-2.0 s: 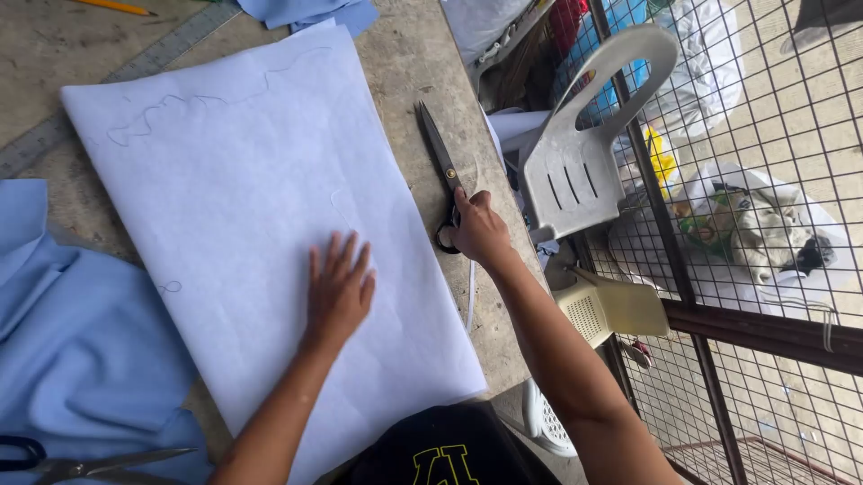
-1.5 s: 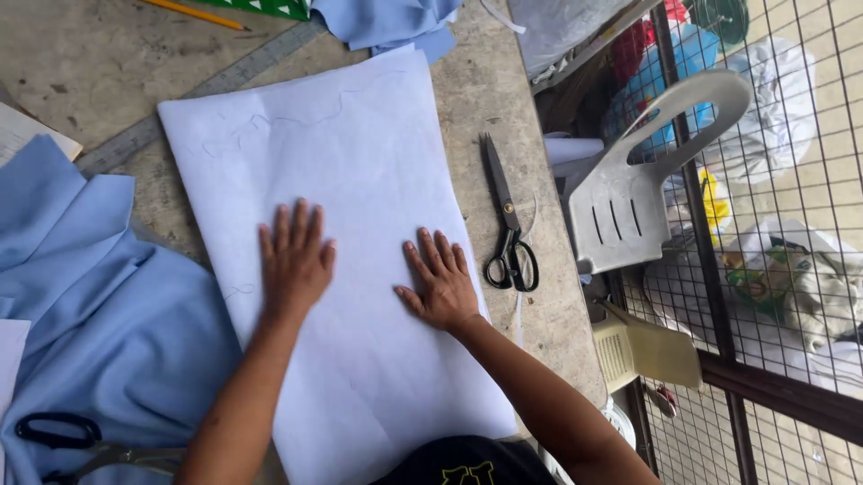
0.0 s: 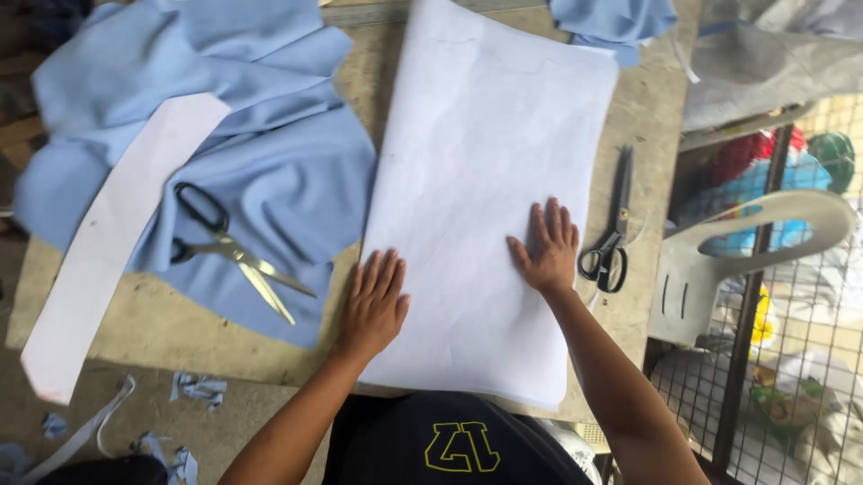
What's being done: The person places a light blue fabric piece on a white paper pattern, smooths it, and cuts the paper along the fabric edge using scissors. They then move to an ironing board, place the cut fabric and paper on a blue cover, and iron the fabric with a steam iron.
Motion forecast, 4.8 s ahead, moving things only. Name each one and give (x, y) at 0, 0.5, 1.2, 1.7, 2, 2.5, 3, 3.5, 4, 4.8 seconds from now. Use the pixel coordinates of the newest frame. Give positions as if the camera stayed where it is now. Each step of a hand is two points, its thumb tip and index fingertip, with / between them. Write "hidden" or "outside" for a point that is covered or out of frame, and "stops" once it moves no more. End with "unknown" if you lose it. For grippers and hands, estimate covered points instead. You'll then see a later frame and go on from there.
long light blue fabric piece: (615, 38) (615, 38) (615, 38) (605, 11) outside (507, 231) (504, 244) (503, 249) (514, 245) (543, 202)
small bunch of light blue fabric: (614, 16) (614, 16) (614, 16) outside outside (604, 54) (604, 54) (604, 54) (604, 54) hidden
right hand: (512, 238)/(537, 200) (362, 203)/(364, 157) (370, 114)/(374, 67) (587, 25)/(592, 15) outside (483, 358)/(484, 356) (496, 309)/(516, 296) (533, 314)/(528, 313) (535, 315)/(534, 305) (559, 358)/(562, 343)

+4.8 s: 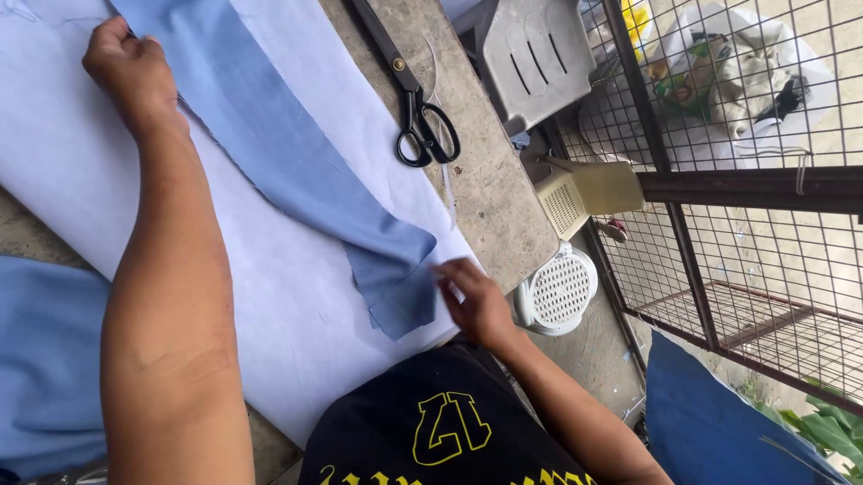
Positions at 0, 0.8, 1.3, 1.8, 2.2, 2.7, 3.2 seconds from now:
long light blue fabric piece: (290, 155) (291, 141) (286, 146) (280, 139) (270, 126) (269, 172) (271, 172)
right hand: (437, 288)/(429, 272) (473, 312)/(482, 294) (471, 317)/(476, 312) stops

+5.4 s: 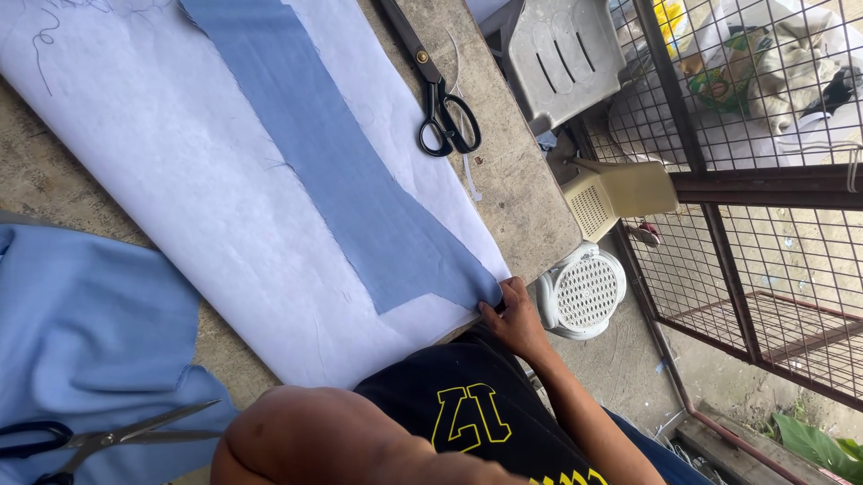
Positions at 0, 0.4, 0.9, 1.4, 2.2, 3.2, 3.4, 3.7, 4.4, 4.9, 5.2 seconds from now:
long light blue fabric piece: (330, 155) (329, 148) (328, 143) (320, 138) (326, 143) (336, 154) (335, 158) (330, 150) (327, 136) (309, 143) (309, 137)
left hand: outside (426, 238)/(425, 213) (389, 226)/(372, 199) (388, 226)/(372, 199) (387, 223)/(370, 195) (390, 223)/(376, 199) (390, 224)/(377, 201) (388, 221)/(374, 197) (386, 219)/(373, 195) (375, 209)/(360, 187) (379, 208)/(362, 183)
right hand: (483, 305)/(495, 303) (483, 303)/(493, 302) (485, 304)/(493, 302) (484, 305)/(494, 305) (483, 303)/(492, 300) (480, 277)/(487, 245) (419, 273)/(407, 246) (409, 271)/(400, 237) (406, 272)/(396, 233) (405, 259)/(389, 221) (514, 212)/(509, 195)

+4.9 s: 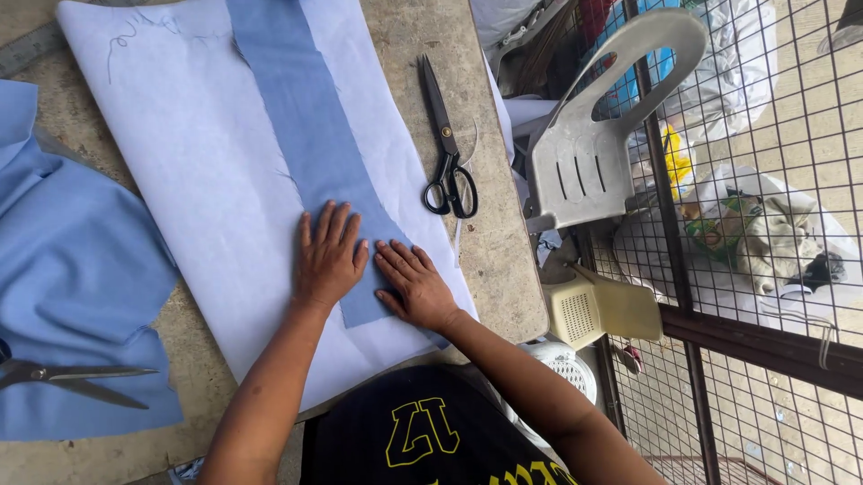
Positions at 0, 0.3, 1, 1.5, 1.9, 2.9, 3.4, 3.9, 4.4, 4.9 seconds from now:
long light blue fabric piece: (328, 168) (330, 165) (339, 175) (351, 179) (350, 161) (350, 149) (347, 138) (352, 151) (354, 137) (355, 149)
left hand: (365, 240)/(358, 218) (369, 242)/(361, 216) (401, 241)/(393, 203) (415, 255)/(409, 217) (309, 101)/(314, 91) unknown
right hand: (377, 294)/(373, 255) (488, 282)/(487, 265) (468, 329)/(481, 307) (472, 322)/(482, 302) (405, 296)/(409, 274) (403, 287)/(410, 263) (404, 290)/(410, 262) (405, 287)/(410, 261) (406, 289)/(411, 262) (467, 294)/(475, 271)

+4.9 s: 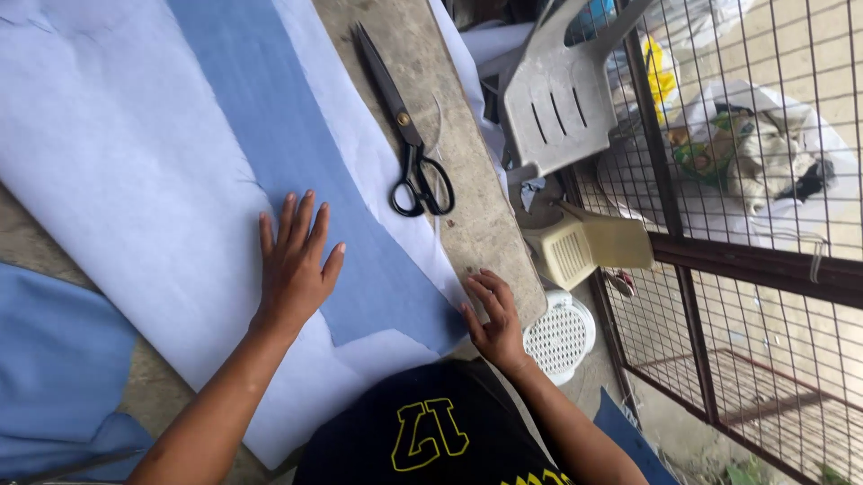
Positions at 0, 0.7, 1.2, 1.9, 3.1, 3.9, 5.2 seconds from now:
long light blue fabric piece: (299, 168) (303, 170) (310, 176) (319, 157) (328, 169) (333, 161) (333, 161)
left hand: (342, 243)/(326, 207) (353, 251)/(328, 211) (356, 254)/(333, 214) (319, 107)/(315, 72) outside (357, 266)/(363, 251) (341, 371)/(339, 352)
right hand: (460, 305)/(465, 280) (470, 331)/(476, 308) (467, 315)/(465, 298) (368, 296)/(361, 262) (373, 299)/(369, 268) (373, 300)/(366, 267) (463, 338)/(459, 319)

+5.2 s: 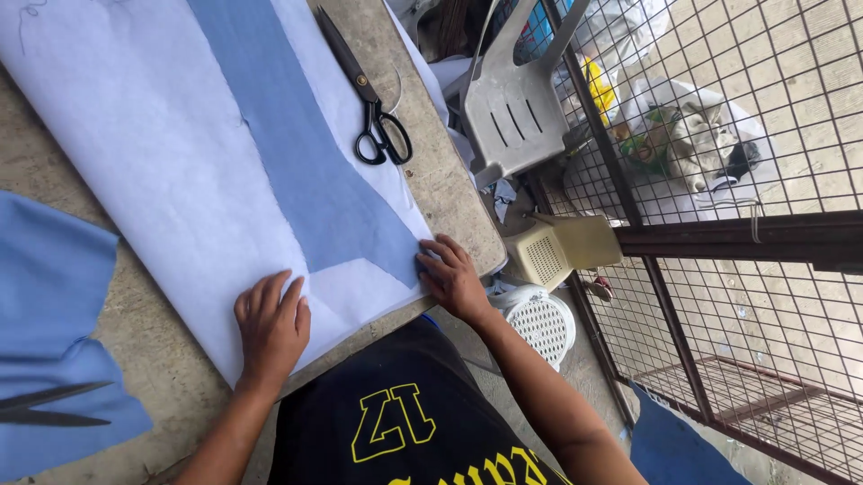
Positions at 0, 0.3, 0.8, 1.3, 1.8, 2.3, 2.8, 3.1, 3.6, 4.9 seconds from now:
black-handled shears with gold pivot: (363, 82) (363, 82) (363, 82) (393, 100) (506, 243) (473, 375) (460, 362) (436, 363) (437, 373) (417, 359)
large folded white paper sheet: (216, 135) (216, 135) (216, 135) (216, 135) (216, 135) (216, 135) (258, 187) (259, 194) (259, 196) (276, 195)
thin white paper offcut: (394, 108) (394, 108) (394, 108) (390, 190) stops
left hand: (303, 299)/(301, 280) (304, 311)/(296, 292) (304, 312)/(297, 293) (308, 312)/(301, 292) (308, 309)/(299, 289) (322, 313)/(296, 283) (321, 314)/(295, 286) (340, 313)/(310, 286) (318, 319)/(294, 288) (336, 309)/(313, 285)
right hand: (421, 275)/(415, 256) (428, 255)/(423, 244) (373, 142)/(380, 100) (419, 140)/(415, 101) (509, 259)/(501, 260) (493, 414)/(487, 404) (484, 399)/(466, 379) (458, 397)/(444, 380) (458, 412)/(447, 394) (427, 399)/(423, 383)

